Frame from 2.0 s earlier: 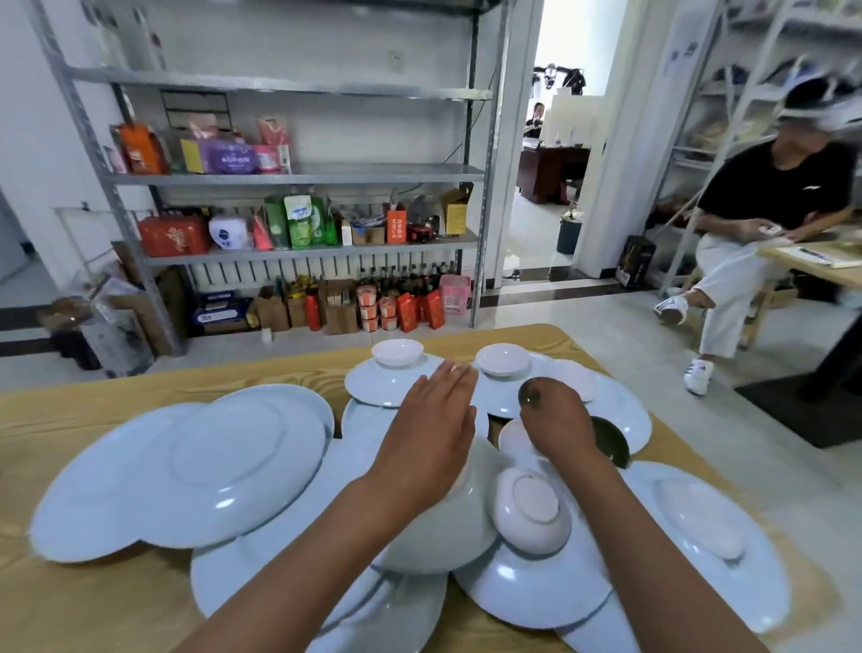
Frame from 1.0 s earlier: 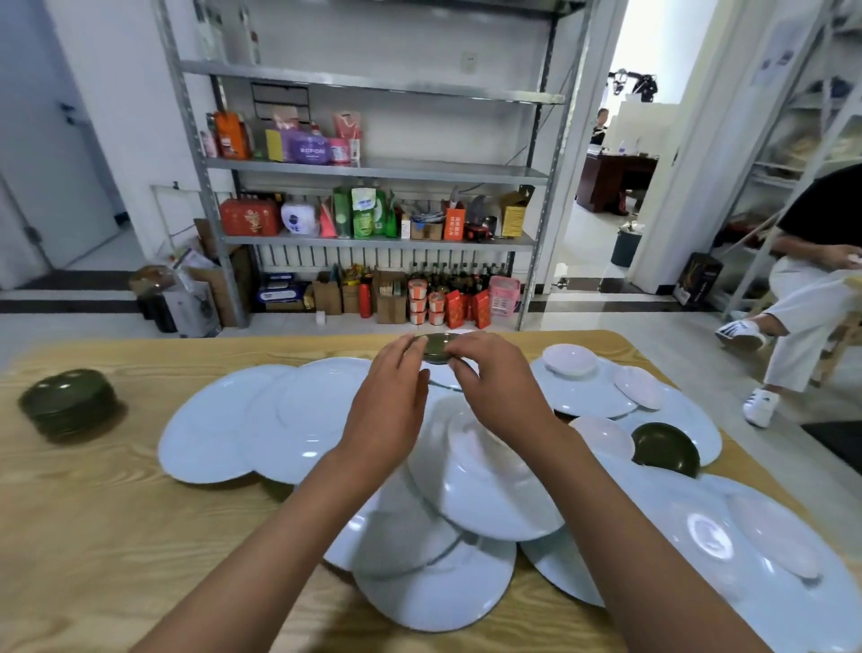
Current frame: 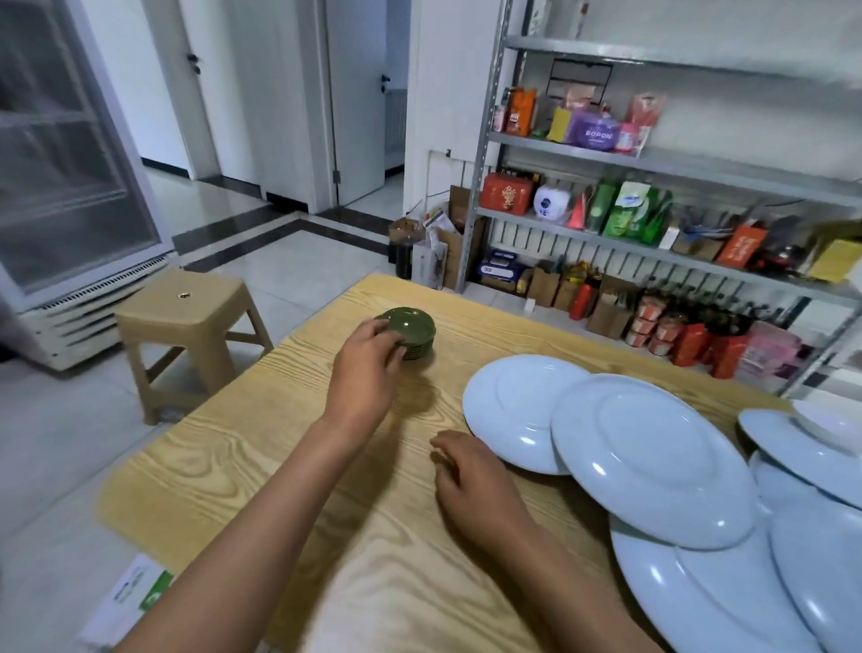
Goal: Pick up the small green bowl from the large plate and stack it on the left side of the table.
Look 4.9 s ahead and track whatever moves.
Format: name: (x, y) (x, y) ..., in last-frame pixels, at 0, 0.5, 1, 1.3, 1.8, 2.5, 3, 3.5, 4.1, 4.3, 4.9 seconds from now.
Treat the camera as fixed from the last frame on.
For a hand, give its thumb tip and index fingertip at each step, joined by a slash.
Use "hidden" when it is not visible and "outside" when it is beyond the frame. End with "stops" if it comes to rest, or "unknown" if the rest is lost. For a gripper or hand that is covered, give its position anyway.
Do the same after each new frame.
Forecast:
small green bowl: outside outside outside outside outside outside outside (557, 413) (419, 336) (407, 322) (404, 303)
stack of small green bowls: (414, 342) (414, 342) (414, 342) (414, 342) (414, 342) (414, 342) (414, 342) (414, 342) (414, 342) (414, 342) (409, 320)
left hand: (399, 347)/(401, 333) (397, 338)/(398, 312) (508, 389)/(512, 353) (720, 458)/(734, 414) outside outside outside (574, 454)/(567, 438) (424, 362)/(419, 348) (417, 351)/(417, 343) (412, 332)/(410, 323)
right hand: (442, 464)/(431, 448) (442, 472)/(432, 458) (554, 433)/(549, 393) (795, 491)/(796, 440) outside outside outside (604, 414)/(589, 409) (439, 465)/(430, 452) (427, 451)/(417, 422) (420, 436)/(408, 398)

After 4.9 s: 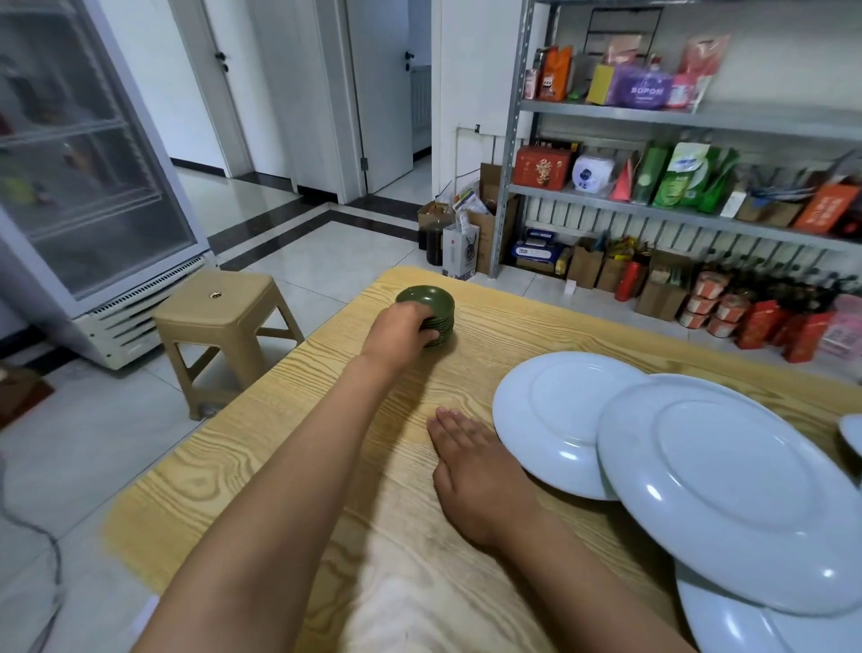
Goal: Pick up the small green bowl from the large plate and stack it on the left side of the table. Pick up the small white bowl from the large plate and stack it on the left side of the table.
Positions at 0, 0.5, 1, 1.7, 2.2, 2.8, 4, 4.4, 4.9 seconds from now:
small green bowl: (424, 299) (411, 274) stops
stack of small green bowls: (430, 318) (416, 289) (411, 297) stops
small white bowl: outside outside outside outside outside outside outside (582, 429) (423, 372)
left hand: (434, 331)/(432, 321) (421, 304)/(416, 294) (459, 392)/(460, 359) outside outside outside outside (549, 431)/(556, 427) (434, 398)/(437, 392)
right hand: (441, 455)/(430, 408) (441, 455)/(431, 407) (446, 466)/(442, 425) outside outside outside outside (643, 426)/(624, 362) (519, 401)/(493, 354)

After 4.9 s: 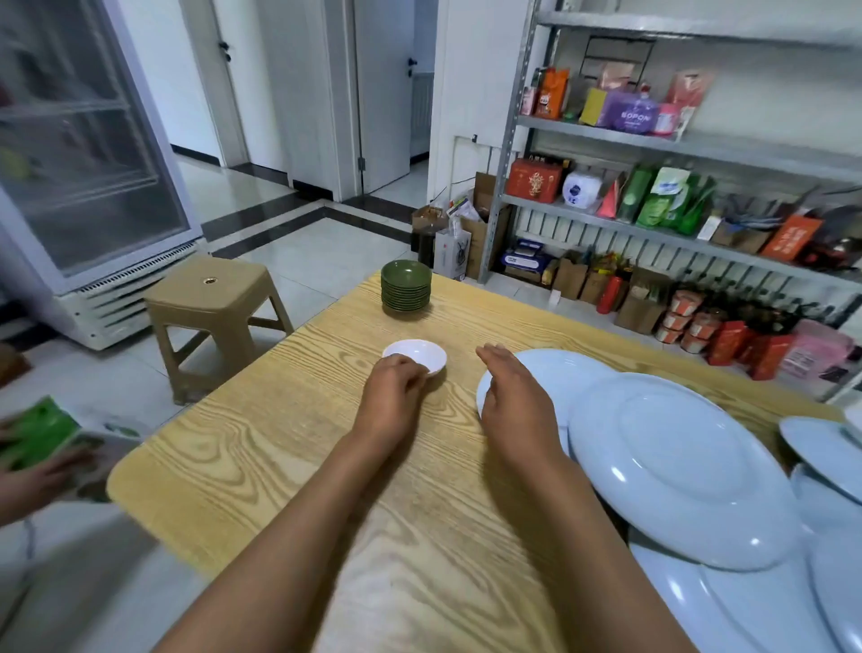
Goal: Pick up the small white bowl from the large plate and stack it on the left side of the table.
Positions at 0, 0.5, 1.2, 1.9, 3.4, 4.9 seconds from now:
small white bowl: (415, 357) (461, 319) (495, 324) hidden hidden hidden
small white bowl: hidden hidden hidden outside outside (461, 321)
left hand: (423, 383)/(426, 378) (472, 339)/(478, 333) (667, 339)/(671, 304) outside outside (464, 335)/(466, 335)
right hand: (501, 386)/(479, 343) (525, 381)/(508, 340) (734, 351)/(727, 306) outside outside (461, 371)/(487, 326)

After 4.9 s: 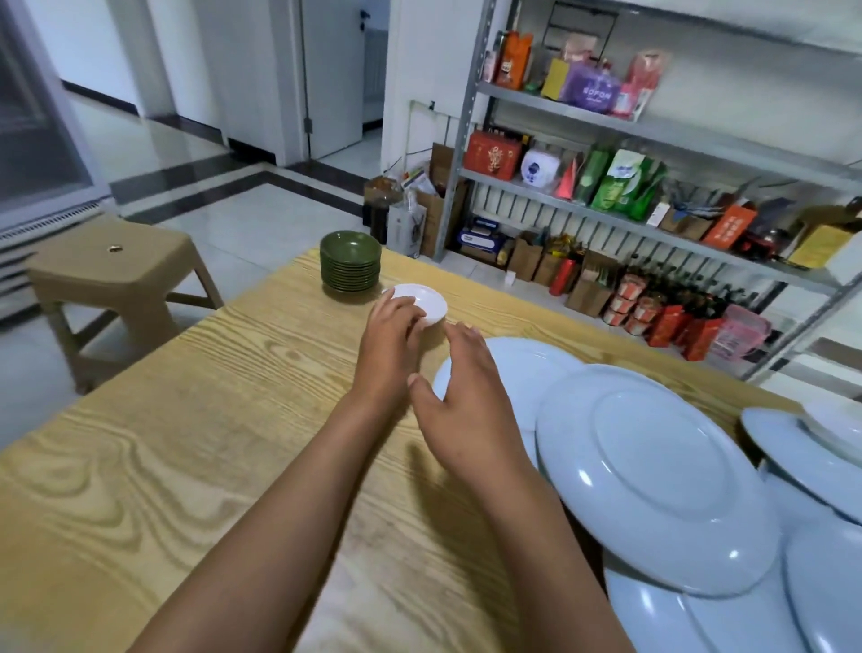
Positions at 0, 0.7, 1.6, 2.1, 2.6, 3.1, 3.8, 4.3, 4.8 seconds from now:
small white bowl: (835, 428) (835, 428) (833, 426) (790, 418) (664, 296) (530, 271) (407, 299) (400, 298) (400, 298)
left hand: (419, 323)/(422, 322) (575, 342)/(587, 307) (830, 408)/(849, 369) (819, 382)/(861, 344) (700, 309)/(691, 275) (550, 275)/(533, 276) (419, 317)/(401, 303) (591, 304)/(588, 275) outside
right hand: (416, 370)/(447, 314) (617, 346)/(639, 289) (855, 455)/(824, 429) (847, 438)/(821, 417) (722, 325)/(707, 311) (574, 291)/(566, 259) (493, 339)/(489, 304) (628, 380)/(629, 334) outside

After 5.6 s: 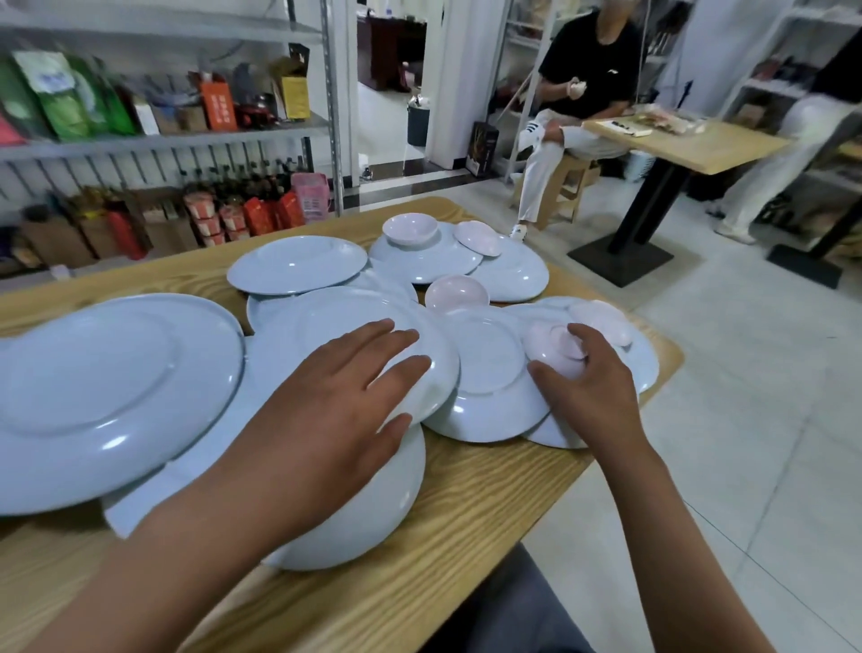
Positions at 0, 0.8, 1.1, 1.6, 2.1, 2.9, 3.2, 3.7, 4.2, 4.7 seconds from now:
small white bowl: (556, 349) (478, 305) (297, 257) outside outside outside stops
small white bowl: (409, 229) (409, 229) (409, 229) (409, 229) (409, 229) (409, 229) (409, 229) (409, 229) (406, 226) (261, 186)
left hand: (405, 417)/(414, 365) (386, 392)/(392, 341) (322, 320)/(300, 270) outside outside outside outside (316, 234)/(305, 192) (307, 260)/(300, 226) (205, 217)/(196, 175)
right hand: (537, 361)/(567, 323) (467, 326)/(494, 289) (296, 270)/(312, 252) outside outside outside (56, 280)/(39, 236) (380, 229)/(372, 211) (419, 242)/(403, 234) (290, 206)/(277, 206)

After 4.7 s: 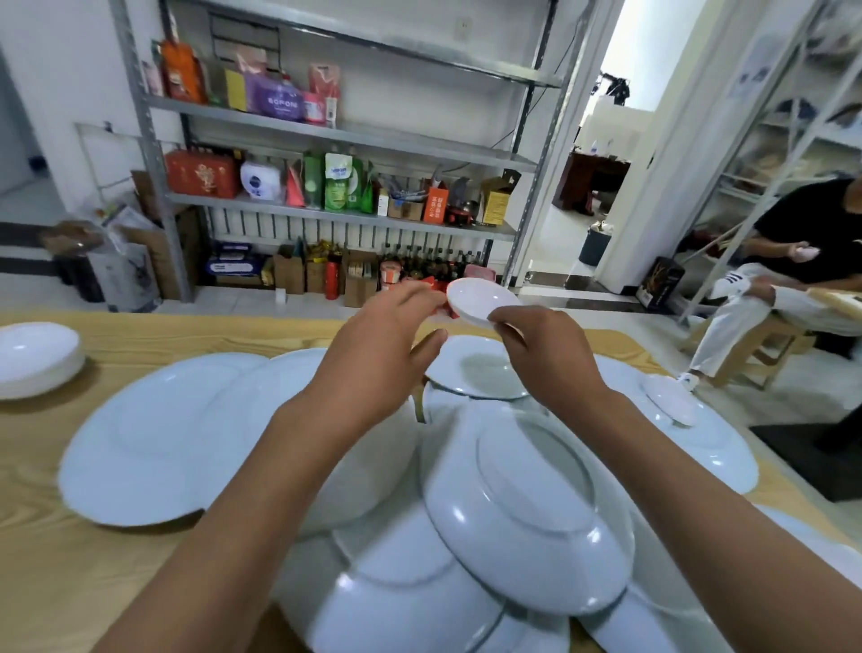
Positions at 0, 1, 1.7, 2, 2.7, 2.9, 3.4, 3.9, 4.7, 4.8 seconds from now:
small white bowl: (482, 300) outside (4, 351) (4, 351) (4, 351) (4, 351) (4, 351) (4, 351) hidden hidden
small white bowl: hidden hidden hidden hidden (625, 452) (627, 455) (639, 407) (426, 326) outside outside
left hand: (445, 325)/(449, 289) outside (131, 310)/(118, 278) (312, 339)/(304, 298) (509, 434)/(514, 391) (530, 453)/(537, 404) (557, 447)/(567, 386) (416, 388)/(415, 324) (6, 345)/outside (13, 352)/outside
right hand: (503, 324)/(490, 320) (56, 325)/(33, 290) (209, 341)/(192, 309) (383, 334)/(368, 304) (637, 440)/(635, 427) (663, 448)/(644, 437) (689, 392)/(685, 361) (475, 329)/(483, 304) (128, 392)/(116, 375) (101, 407)/(91, 391)

